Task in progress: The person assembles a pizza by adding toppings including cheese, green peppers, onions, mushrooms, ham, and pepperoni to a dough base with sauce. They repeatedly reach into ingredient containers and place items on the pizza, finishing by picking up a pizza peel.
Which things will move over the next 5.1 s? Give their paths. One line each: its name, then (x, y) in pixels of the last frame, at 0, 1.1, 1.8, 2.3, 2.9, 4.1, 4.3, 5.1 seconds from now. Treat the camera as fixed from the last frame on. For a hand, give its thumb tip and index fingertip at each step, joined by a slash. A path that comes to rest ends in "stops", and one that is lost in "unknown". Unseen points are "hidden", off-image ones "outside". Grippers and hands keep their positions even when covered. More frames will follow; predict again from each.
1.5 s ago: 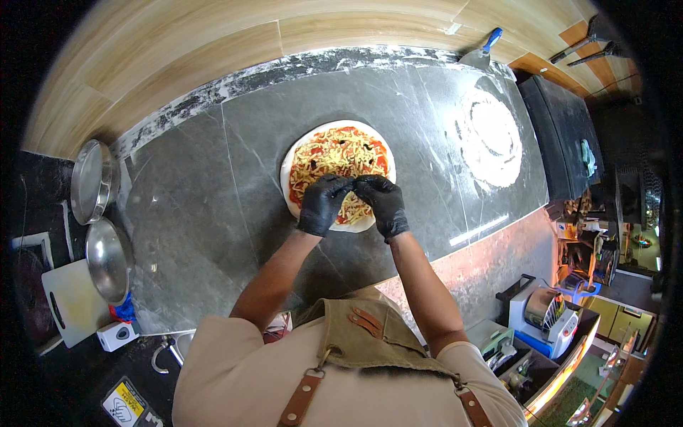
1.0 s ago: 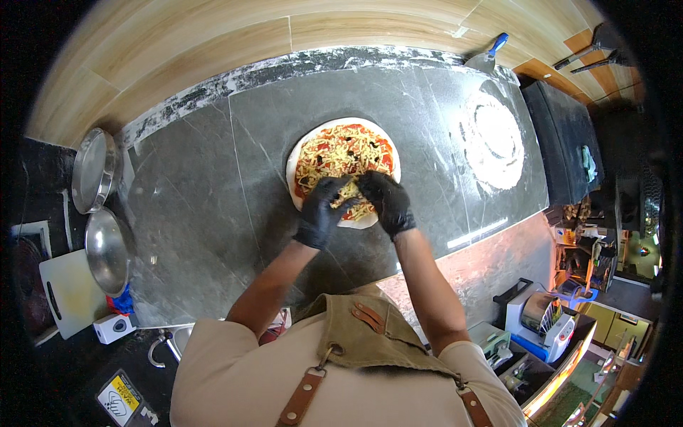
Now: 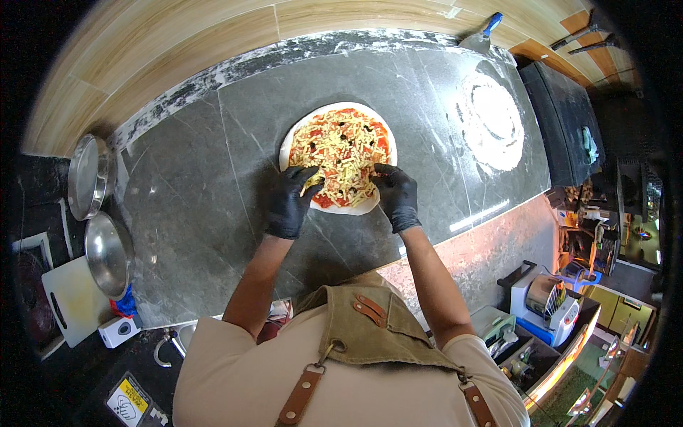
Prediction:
left hand: (319, 189)/(319, 171) (344, 183)/(350, 170) (333, 156)/(337, 142) (331, 172)/(335, 166) (336, 150)/(350, 139) (404, 366)/(403, 360) (401, 370)/(399, 365) (397, 362)/(394, 358)
right hand: (376, 178)/(378, 170) (381, 164)/(379, 155) (365, 170)/(359, 158) (352, 187)/(349, 178) (360, 190)/(359, 166) outside outside outside

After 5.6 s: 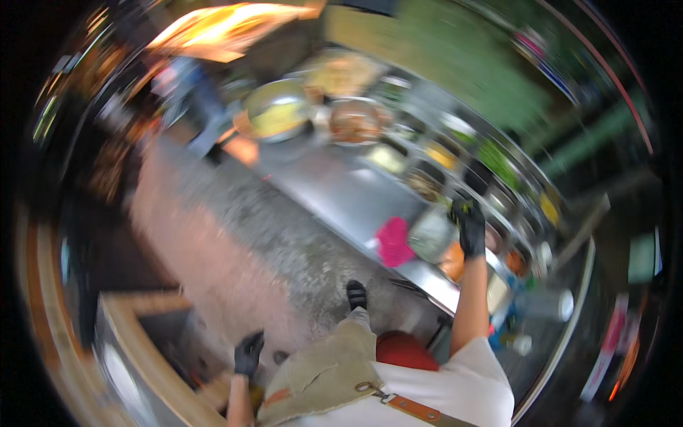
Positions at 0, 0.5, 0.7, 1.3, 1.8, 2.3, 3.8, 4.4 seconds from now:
bunch of green pepper strips: (460, 209) (174, 401) (176, 426) outside outside outside outside outside
left hand: (262, 343)/(262, 335) (180, 412)/(170, 406) outside outside outside outside outside outside
right hand: (457, 207)/(455, 200) (171, 401)/(171, 400) outside outside outside outside outside outside

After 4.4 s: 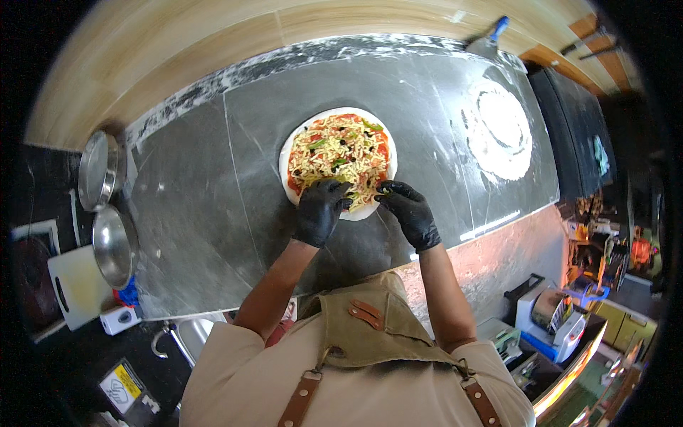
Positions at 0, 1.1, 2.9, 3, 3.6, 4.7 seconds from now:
left hand: (345, 199)/(347, 186) (403, 423)/(401, 422) (401, 384)/(397, 384) (401, 385)/(397, 385) (398, 389)/(394, 388) (393, 389)/(387, 387)
right hand: (389, 195)/(382, 185) outside outside outside outside outside

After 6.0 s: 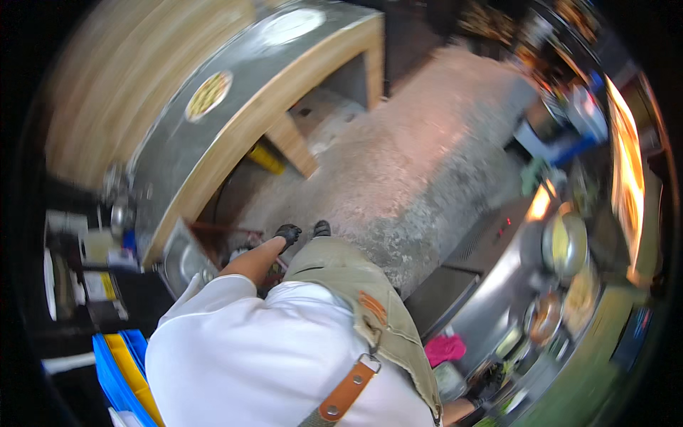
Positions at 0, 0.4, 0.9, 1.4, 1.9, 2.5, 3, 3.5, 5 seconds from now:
bunch of green pepper strips: (495, 379) (427, 159) (235, 93) (215, 88) (233, 85) (217, 85) (227, 83) hidden hidden
left hand: (304, 228)/(305, 233) (267, 248)/(268, 251) (213, 143)/(214, 140) (211, 88)/(211, 89) (201, 103)/(197, 102) (199, 102)/(196, 102) (199, 224)/(192, 230) (211, 91)/(209, 87) (250, 92)/(251, 86)
right hand: (497, 373)/(501, 368) (420, 165)/(419, 160) (231, 92)/(231, 94) (215, 85)/(215, 89) (229, 85)/(233, 87) (216, 84)/(217, 88) (224, 82)/(225, 86) (218, 87)/(218, 93) (304, 88)/(307, 87)

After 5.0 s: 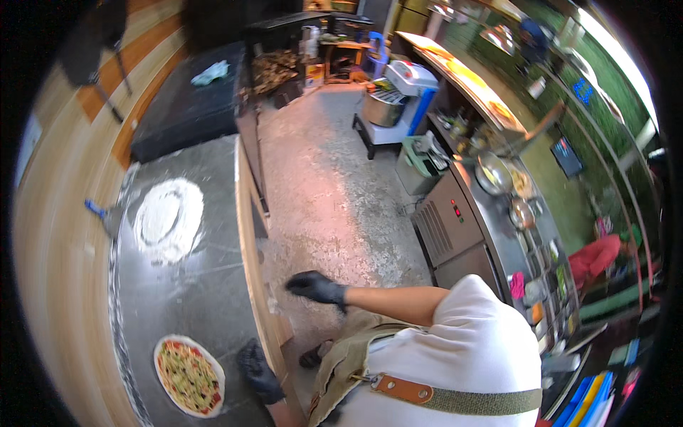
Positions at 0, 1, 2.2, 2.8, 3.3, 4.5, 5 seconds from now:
bunch of red onion slices: hidden (553, 327) (538, 331) (542, 329) (538, 329) (560, 322) (537, 282)
left hand: (255, 351)/(249, 344) (423, 287)/(419, 285) (446, 278)/(441, 277) (436, 281)/(432, 280) (429, 279)/(426, 278) (465, 276)/(464, 276) (444, 295)/(437, 293)
right hand: (292, 292)/(288, 288) (556, 334)/(553, 334) (539, 329)/(536, 334) (542, 328)/(539, 331) (538, 329)/(538, 331) (560, 323)/(562, 321) (540, 285)/(539, 281)

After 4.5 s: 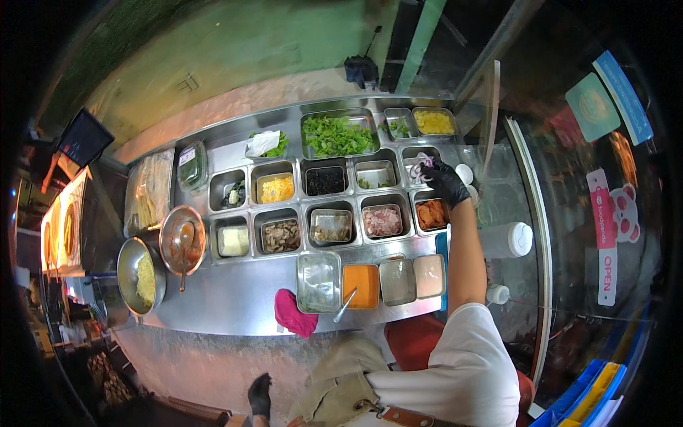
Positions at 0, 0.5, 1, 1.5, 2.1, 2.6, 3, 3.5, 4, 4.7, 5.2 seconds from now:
bunch of red onion slices: (420, 168) (297, 288) outside outside outside outside outside outside outside outside outside
left hand: (267, 382)/(267, 376) (288, 397)/(286, 391) outside outside outside outside outside outside outside outside outside
right hand: (423, 171)/(420, 159) (303, 295)/(295, 286) outside outside outside outside outside outside outside stops

